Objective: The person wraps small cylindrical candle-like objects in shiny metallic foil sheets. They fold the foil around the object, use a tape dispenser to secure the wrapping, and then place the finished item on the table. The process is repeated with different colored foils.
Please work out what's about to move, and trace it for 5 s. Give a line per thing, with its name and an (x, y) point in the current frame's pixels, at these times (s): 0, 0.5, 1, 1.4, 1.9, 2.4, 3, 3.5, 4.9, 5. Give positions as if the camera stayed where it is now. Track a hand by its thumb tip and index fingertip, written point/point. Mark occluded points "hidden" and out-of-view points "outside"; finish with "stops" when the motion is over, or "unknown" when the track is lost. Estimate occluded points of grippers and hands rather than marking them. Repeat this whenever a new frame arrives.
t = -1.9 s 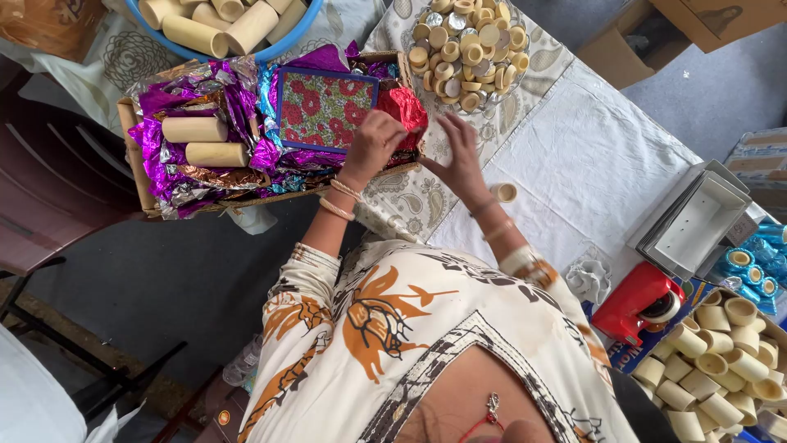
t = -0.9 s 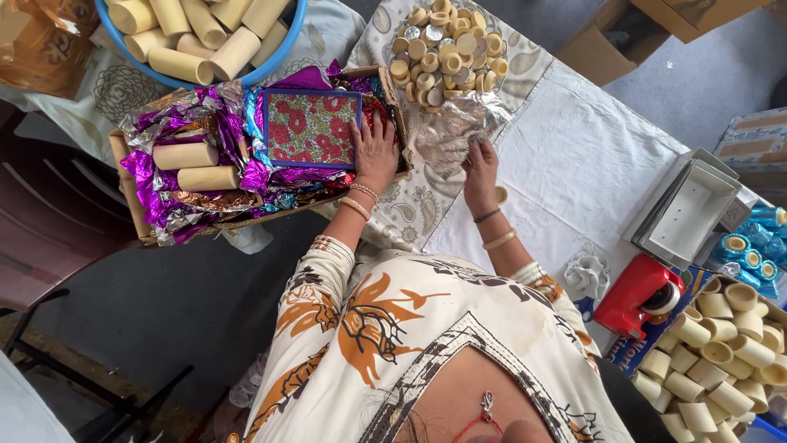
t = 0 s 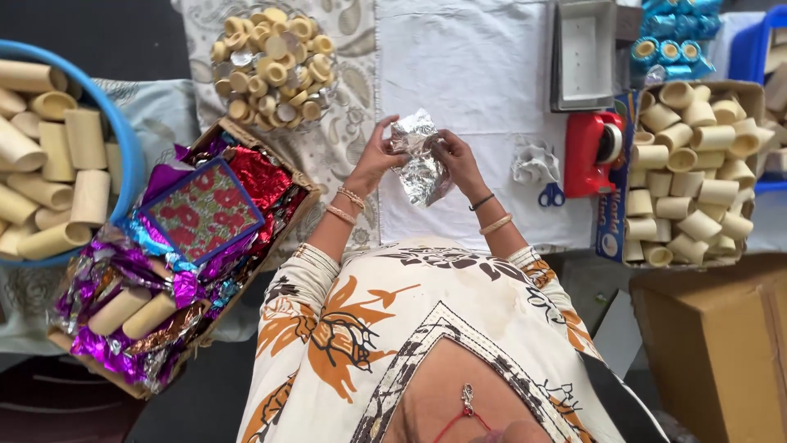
red and silver foil sheet: (418, 156) (423, 144) (417, 160) (417, 165) (420, 176) (418, 185) (407, 190) (399, 175) (383, 175) (386, 173)
left hand: (411, 160)/(397, 116) (410, 160)/(391, 129) (406, 158)/(410, 119) (412, 157)/(409, 115) (418, 160)/(421, 131) (419, 160)/(415, 133) (415, 165)/(418, 148) (396, 155)/(396, 142) (363, 168)/(363, 152) (360, 167)/(359, 156)
right hand: (433, 147)/(429, 136) (446, 133)/(444, 129) (426, 149)/(429, 122) (426, 160)/(425, 151) (428, 153)/(425, 155) (431, 150)/(428, 151) (429, 176)/(429, 171) (437, 169)/(438, 160) (397, 142)/(399, 132) (400, 143)/(405, 132)

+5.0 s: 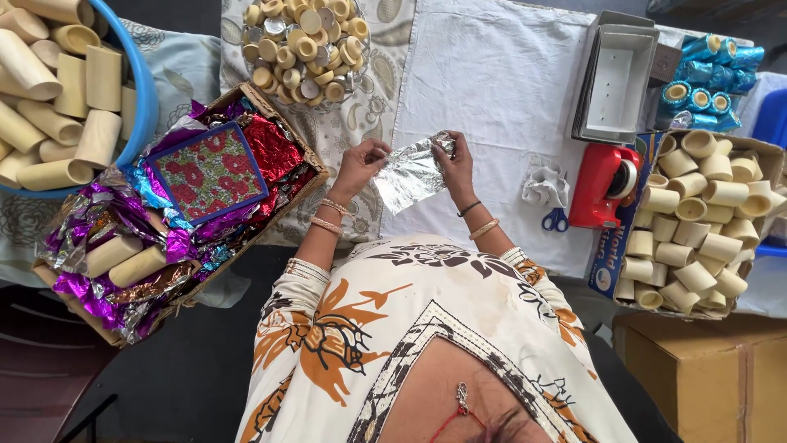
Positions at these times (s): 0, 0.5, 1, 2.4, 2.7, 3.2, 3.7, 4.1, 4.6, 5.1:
red and silver foil sheet: (412, 172) (421, 198) (430, 180) (448, 142) (448, 142) (449, 140) (449, 145) (447, 146) stops
short cream cylinder: hidden (427, 159) (460, 139) (443, 160) (443, 158) (442, 153) hidden hidden hidden hidden
left hand: (388, 161)/(389, 151) (390, 194)/(401, 193) (401, 192)/(409, 170) (419, 187)/(431, 171) (425, 176)/(428, 171) (432, 156)/(433, 153) (431, 146)/(431, 143) (434, 177)/(445, 160) (435, 176)/(445, 167) (436, 174)/(446, 167)
right hand: (432, 146)/(438, 137) (459, 167)/(462, 154) (446, 153)/(459, 127) (446, 175)/(449, 158) (447, 172)/(448, 156) (450, 165)/(450, 156) (449, 159)/(456, 149) (455, 159)/(462, 151) (467, 179)/(472, 168) (470, 181)/(475, 179)

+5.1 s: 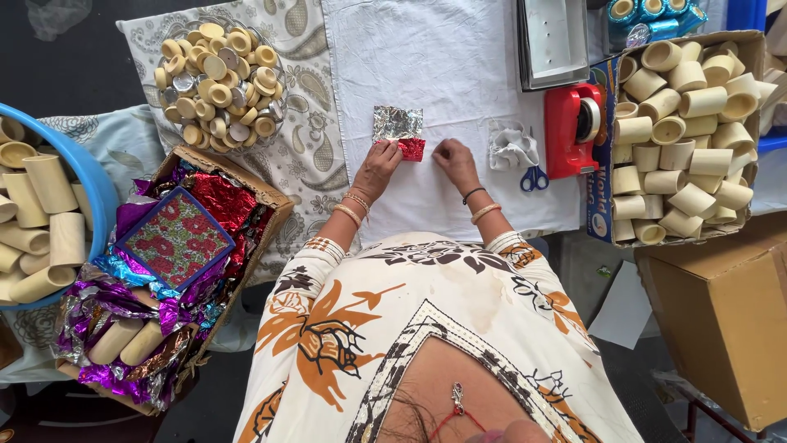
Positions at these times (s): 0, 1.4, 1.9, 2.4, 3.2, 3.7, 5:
right hand: (431, 155)/(435, 152) (580, 161)/(586, 162) (580, 161)/(585, 161) (590, 161)/(592, 162) (580, 171)/(580, 171) (580, 169)/(578, 171) (400, 136)/(404, 137)

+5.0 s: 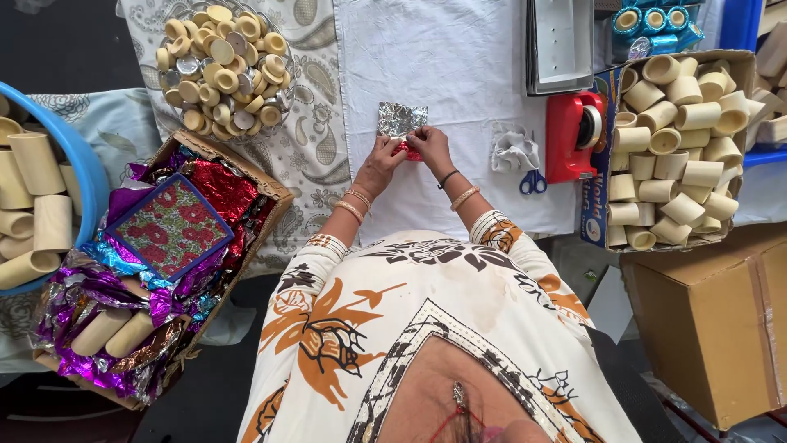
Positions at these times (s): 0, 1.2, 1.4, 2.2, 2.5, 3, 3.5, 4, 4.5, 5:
red and silver foil sheet: (402, 128) (403, 134) (402, 136) (410, 152) (408, 154) (409, 150) (404, 141) (394, 144) (407, 140) (404, 137)
left hand: (395, 158)/(404, 153) (394, 159)/(408, 147) (398, 160)/(409, 145) (397, 161)/(400, 141) (398, 159)/(405, 136) (399, 156)/(397, 151) (398, 151)/(400, 147) (382, 174)/(381, 172) (401, 154)/(397, 129) (407, 153)/(400, 127)
right hand: (407, 136)/(411, 138) (430, 124)/(432, 109) (408, 122)/(407, 98) (415, 151)/(409, 145) (413, 159)/(409, 152) (418, 161)/(415, 146) (410, 150)/(409, 138) (410, 150)/(408, 143) (410, 150)/(425, 133) (415, 141)/(419, 129)

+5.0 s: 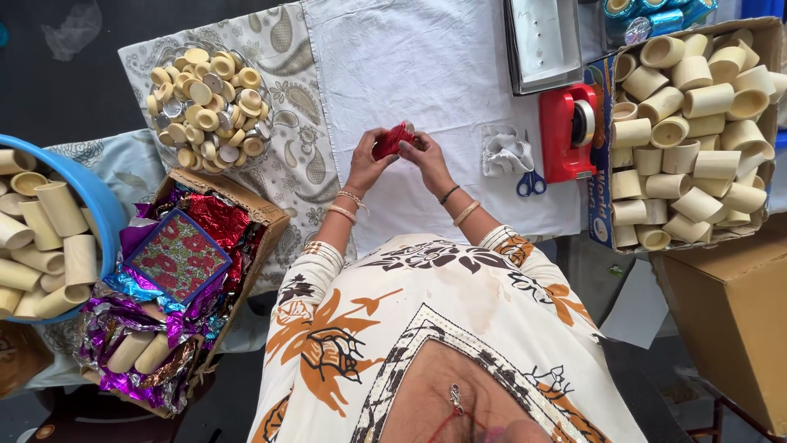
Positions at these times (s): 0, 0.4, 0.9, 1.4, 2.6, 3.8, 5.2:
red and silver foil sheet: (392, 141) (395, 134) (389, 127) (391, 122) (403, 121) stops
left hand: (397, 157)/(387, 131) (400, 148)/(384, 124) (390, 138)/(383, 120) (377, 150)/(386, 127) (385, 145)/(397, 121) stops
right hand: (403, 144)/(407, 131) (415, 128)/(423, 114) (395, 138)/(386, 125) (403, 135)/(398, 128) (600, 152)/(602, 153) (444, 142)/(443, 142) (407, 127)/(427, 110)

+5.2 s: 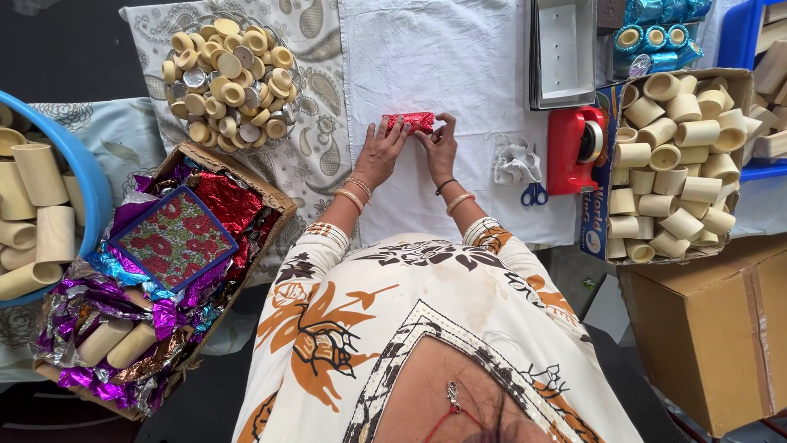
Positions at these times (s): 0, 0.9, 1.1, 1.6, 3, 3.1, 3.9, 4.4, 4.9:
right hand: (416, 131)/(437, 117) (418, 130)/(417, 121) (417, 135)/(413, 119) (590, 189)/(599, 184) (583, 181)/(588, 183) (585, 182)/(588, 184) (582, 192)/(581, 196) stops

